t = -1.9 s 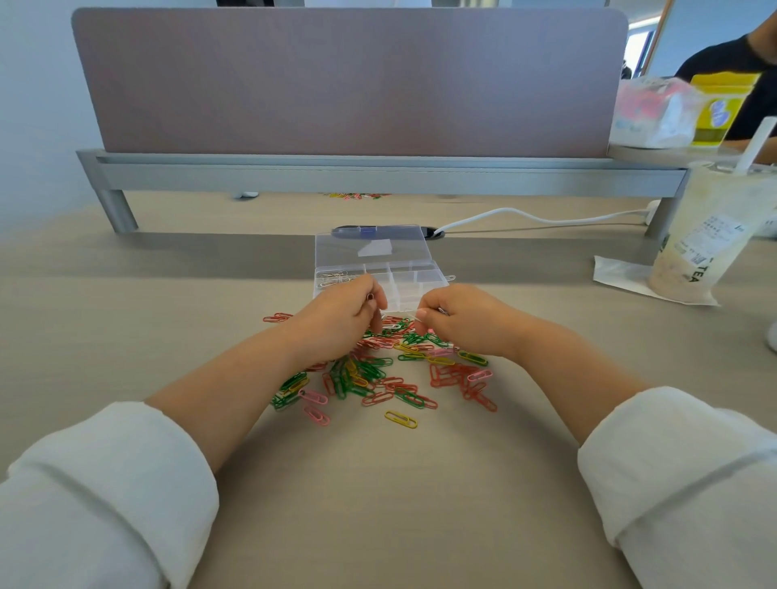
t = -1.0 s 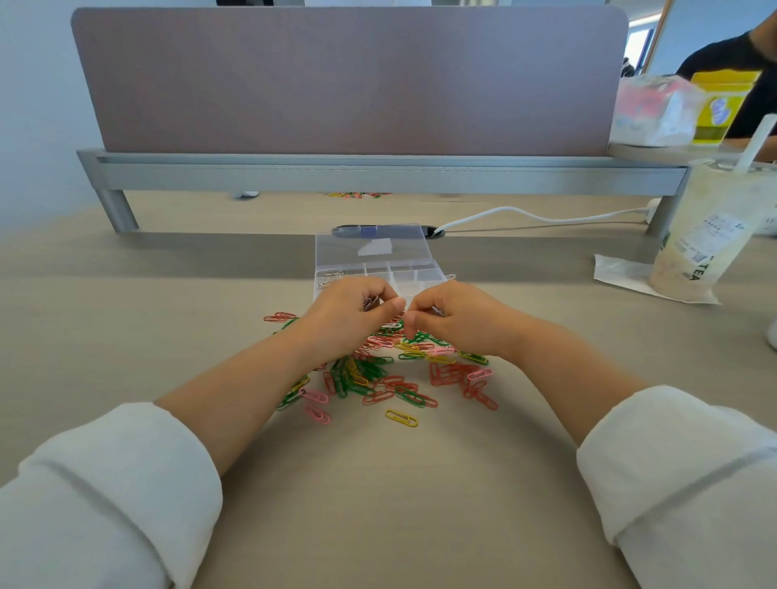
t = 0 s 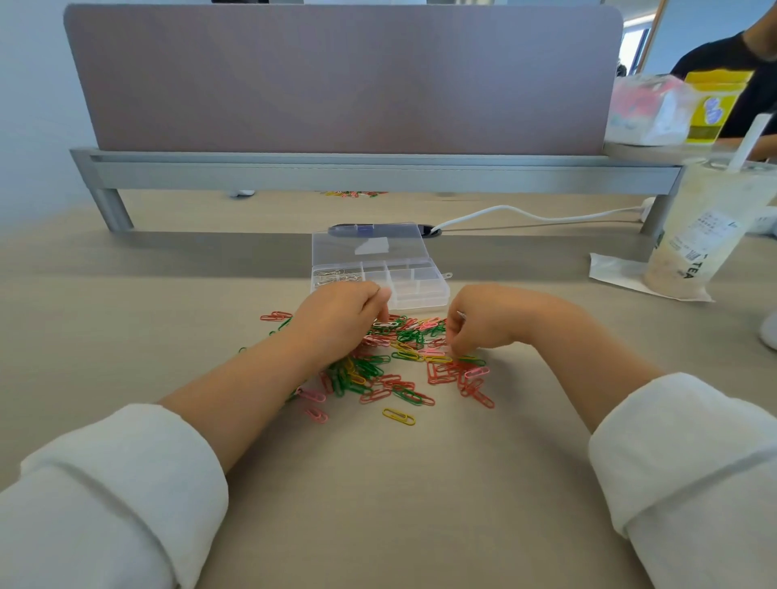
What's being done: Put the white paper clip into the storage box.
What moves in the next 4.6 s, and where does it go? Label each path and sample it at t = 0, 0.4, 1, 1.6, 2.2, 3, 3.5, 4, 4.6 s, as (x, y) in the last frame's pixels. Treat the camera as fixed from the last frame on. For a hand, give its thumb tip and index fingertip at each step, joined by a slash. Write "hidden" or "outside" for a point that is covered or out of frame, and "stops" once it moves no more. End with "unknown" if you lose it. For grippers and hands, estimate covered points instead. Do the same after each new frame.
bunch of white paper clips: (368, 315) (367, 320) (360, 318) (362, 317) (360, 310) (356, 301) (358, 291) (359, 285) hidden
left hand: (384, 282)/(386, 312) (390, 316)/(389, 309) (387, 326)/(377, 320) (386, 315)/(377, 316) (366, 285)/(361, 312) (370, 295)/(363, 322) (375, 281)/(353, 306) (377, 287)/(364, 298) (360, 268)/(379, 284)
right hand: (445, 351)/(449, 349) (435, 302)/(445, 319) (417, 281)/(446, 319) (418, 323)/(432, 330) (422, 341)/(432, 343) (429, 308)/(419, 319) (429, 278)/(454, 315) (428, 287)/(423, 313) (413, 320)/(415, 316)

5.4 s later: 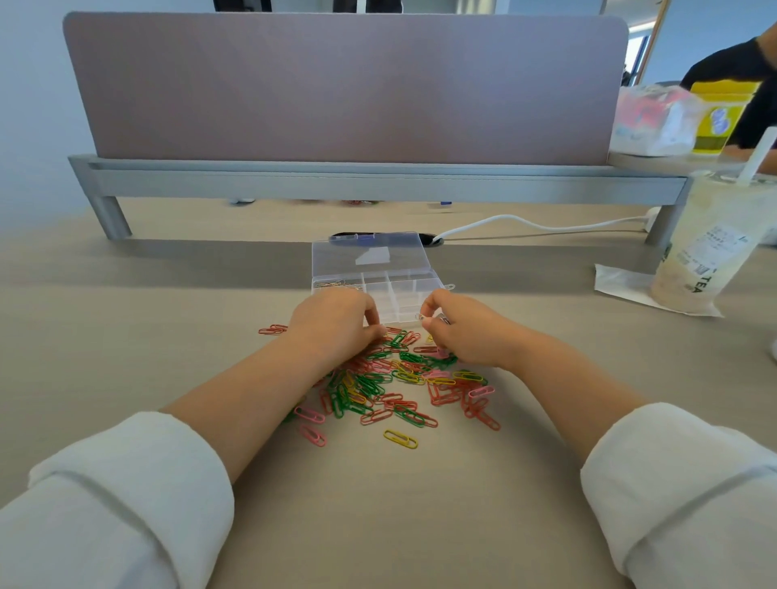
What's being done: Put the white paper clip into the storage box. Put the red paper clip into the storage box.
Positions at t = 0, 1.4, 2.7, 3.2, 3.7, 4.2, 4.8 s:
clear plastic storage box: (376, 276) (376, 276) (376, 276) (376, 276) (362, 274) (334, 261) (334, 261)
bunch of white paper clips: hidden (292, 290) (296, 293) (293, 292) (287, 294) (290, 298) (288, 310)
bunch of white paper clips: (443, 318) (361, 293) (353, 322) (349, 332) (345, 307) (335, 263) (330, 264)
left hand: (389, 317)/(375, 315) (307, 287)/(306, 294) (310, 290)/(310, 295) (309, 289)/(308, 294) (314, 288)/(310, 293) (309, 289)/(307, 295) (319, 303)/(323, 310)
right hand: (420, 313)/(418, 319) (337, 329)/(338, 325) (342, 358)/(347, 352) (336, 364)/(351, 356) (343, 318)/(347, 323) (322, 260)/(329, 282) (315, 251)/(341, 275)

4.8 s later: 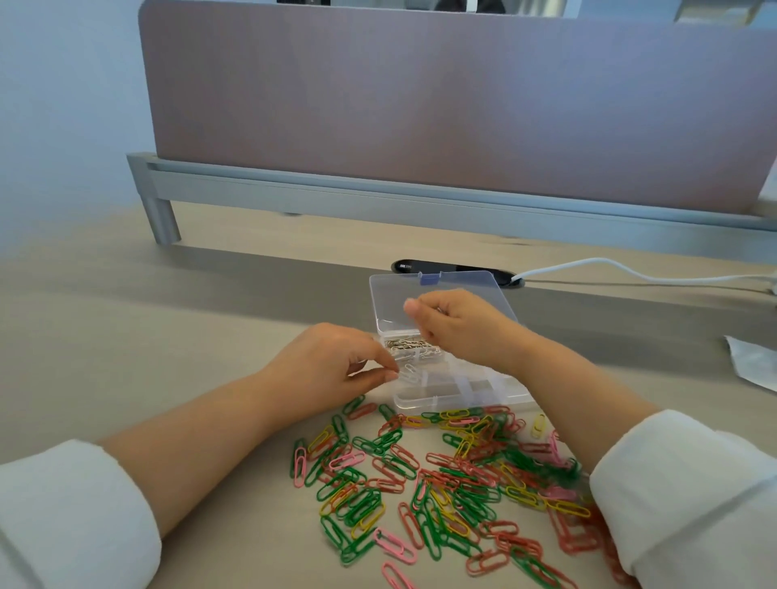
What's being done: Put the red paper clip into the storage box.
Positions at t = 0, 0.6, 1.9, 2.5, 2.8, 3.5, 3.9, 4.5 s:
bunch of white paper clips: (357, 367) (349, 373) (354, 373) hidden hidden (430, 347) (407, 363) (407, 363)
bunch of white paper clips: (424, 325) (417, 325) (420, 333) (409, 370) stops
left hand: (402, 370)/(401, 373) (399, 384)/(402, 386) (405, 365)/(393, 378) (398, 362)/(370, 384) (385, 297)/(386, 351) (429, 286)/(439, 315) (414, 288)/(446, 298) (412, 315)/(446, 305)
right hand: (398, 298)/(428, 332) (394, 301)/(376, 307) (400, 279)/(381, 315) (409, 278)/(384, 302) (415, 285)/(409, 287) (440, 415)/(415, 322) stops

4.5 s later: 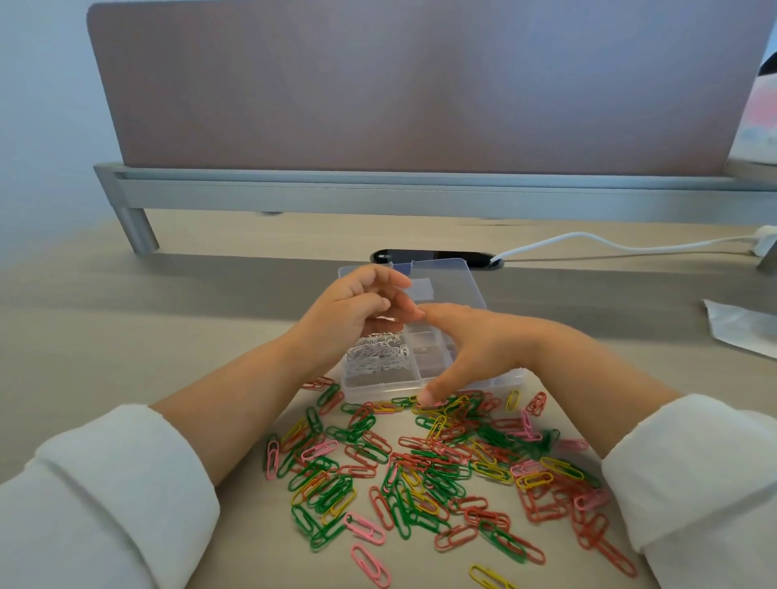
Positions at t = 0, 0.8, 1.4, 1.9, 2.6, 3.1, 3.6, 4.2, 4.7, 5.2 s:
bunch of red paper clips: (318, 384) (318, 384) (318, 384) (315, 386) (281, 391) hidden hidden (281, 418) (283, 384) (280, 391)
bunch of red paper clips: hidden hidden hidden (362, 399) (337, 401) (354, 411) hidden hidden (348, 424) (349, 412)
left hand: (383, 303)/(413, 290) (375, 334)/(387, 336) (313, 364)/(328, 356) (311, 384)/(315, 380) (299, 388)/(305, 390) (263, 396)/(291, 409) (302, 425)/(299, 415) (293, 408)/(288, 404) (277, 372)/(278, 383) (272, 381)/(298, 402)
right hand: (412, 400)/(392, 309) (405, 378)/(389, 342) (376, 361)/(361, 359) (371, 375)/(340, 381) (339, 380)/(329, 390) (336, 411)/(351, 407) (344, 392)/(348, 401) (326, 409)/(306, 428) (328, 428)/(334, 430) (342, 411)/(351, 414)

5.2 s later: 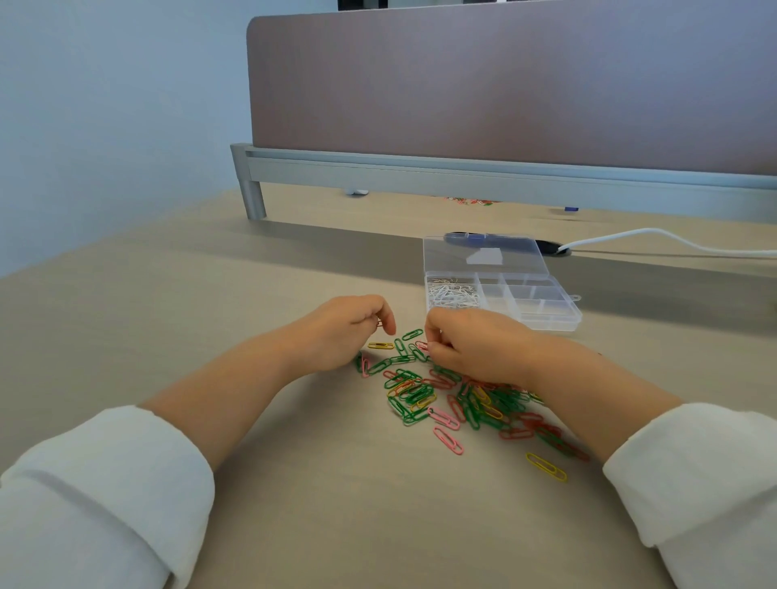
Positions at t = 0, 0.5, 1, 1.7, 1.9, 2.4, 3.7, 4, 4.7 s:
bunch of red paper clips: (378, 321) hidden hidden (385, 362) (392, 337) hidden hidden (399, 377) (399, 350)
bunch of red paper clips: (431, 342) (432, 334) (432, 326) hidden hidden hidden (449, 360) (449, 358) (442, 357)
left hand: (373, 312)/(392, 329) (393, 325)/(395, 346) (399, 366)/(400, 362) (396, 363)/(389, 358) (397, 335)/(386, 338) (399, 322)/(398, 344) (409, 378)/(405, 374) (405, 372)/(405, 367) (406, 348)/(392, 355)
right hand: (425, 342)/(432, 345) (417, 343)/(431, 346) (430, 319)/(409, 328) (424, 332)/(413, 348) (444, 330)/(416, 346) (427, 332)/(427, 351) (431, 387)/(437, 375) (432, 384)/(436, 372) (431, 365)/(444, 365)

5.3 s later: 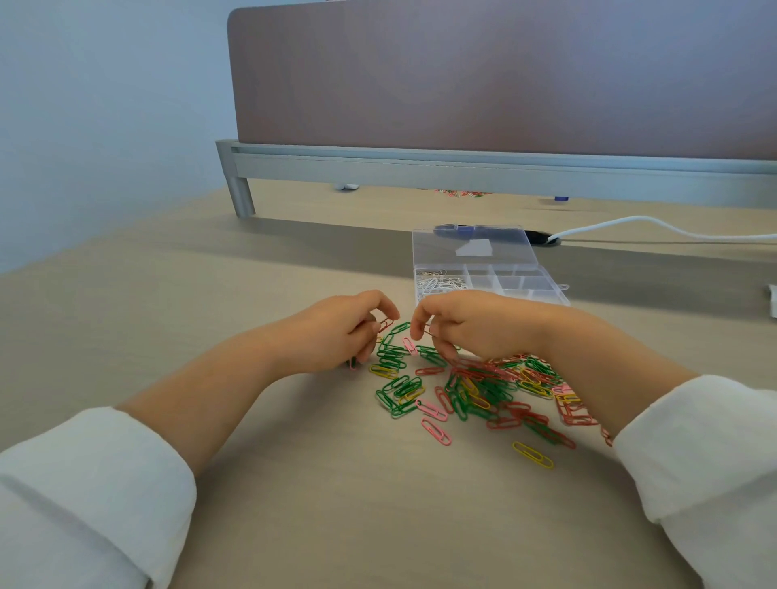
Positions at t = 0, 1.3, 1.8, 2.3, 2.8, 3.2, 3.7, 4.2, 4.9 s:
bunch of red paper clips: (382, 325) hidden hidden (430, 321) (431, 331) (433, 339) (434, 349) hidden hidden
bunch of red paper clips: (427, 329) (496, 330) (487, 343) (479, 355) (491, 343) (502, 334) hidden hidden (515, 356)
left hand: (378, 316)/(397, 319) (448, 401)/(455, 396) (430, 345)/(422, 352) (428, 310)/(453, 320) (451, 313)/(443, 334) (452, 342)/(459, 340) (448, 338)/(449, 335) (437, 333)/(435, 330) (452, 341)/(451, 338)
right hand: (439, 323)/(410, 338) (500, 329)/(482, 349) (478, 319)/(493, 355) (468, 352)/(473, 359) (487, 322)/(499, 343) (490, 333)/(489, 342) (508, 322)/(478, 335) (505, 328)/(530, 347) (488, 387)/(496, 378)

